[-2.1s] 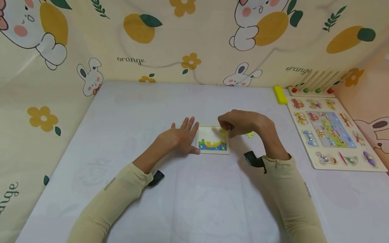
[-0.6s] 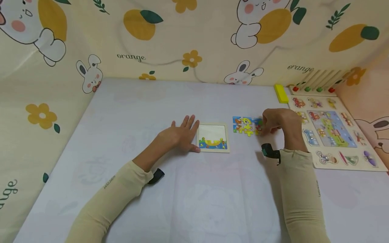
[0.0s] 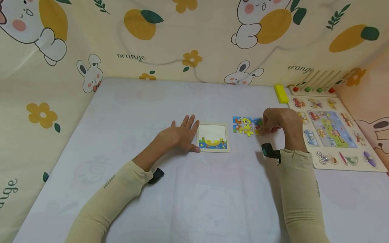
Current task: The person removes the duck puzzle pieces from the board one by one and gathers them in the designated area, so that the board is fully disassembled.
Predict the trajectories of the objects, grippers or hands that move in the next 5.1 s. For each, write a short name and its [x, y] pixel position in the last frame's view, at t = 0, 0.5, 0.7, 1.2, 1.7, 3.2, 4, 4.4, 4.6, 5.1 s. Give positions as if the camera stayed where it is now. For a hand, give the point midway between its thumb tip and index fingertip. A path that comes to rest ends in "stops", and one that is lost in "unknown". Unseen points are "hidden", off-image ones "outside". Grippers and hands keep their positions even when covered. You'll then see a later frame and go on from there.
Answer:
blue and green duck puzzle corner piece: [202, 144] [202, 144] [202, 144] [202, 144] [202, 144] [212, 137] [238, 137] stops
right hand: [267, 132] [252, 126] [240, 126] [220, 132] [209, 141] [219, 133] [245, 134] [243, 141] stops

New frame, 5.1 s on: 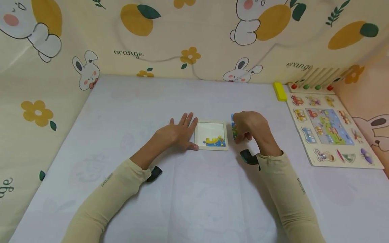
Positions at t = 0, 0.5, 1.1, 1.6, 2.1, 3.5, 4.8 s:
yellow duck belly puzzle piece: [211, 142] [211, 142] [211, 142] [211, 142] [211, 141] [249, 130] [246, 135]
right hand: [242, 138] [243, 138] [220, 140] [221, 138] [219, 141] [255, 133] [255, 136]

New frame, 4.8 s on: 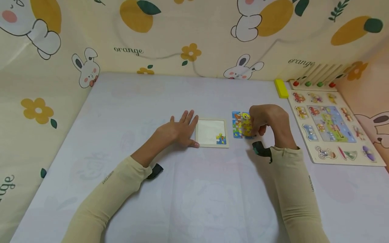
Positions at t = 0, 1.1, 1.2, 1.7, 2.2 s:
blue and yellow duck puzzle corner piece: [221, 140] [221, 139] [221, 139] [244, 120] [260, 131]
right hand: [256, 134] [226, 136] [226, 136] [248, 127] [263, 131]

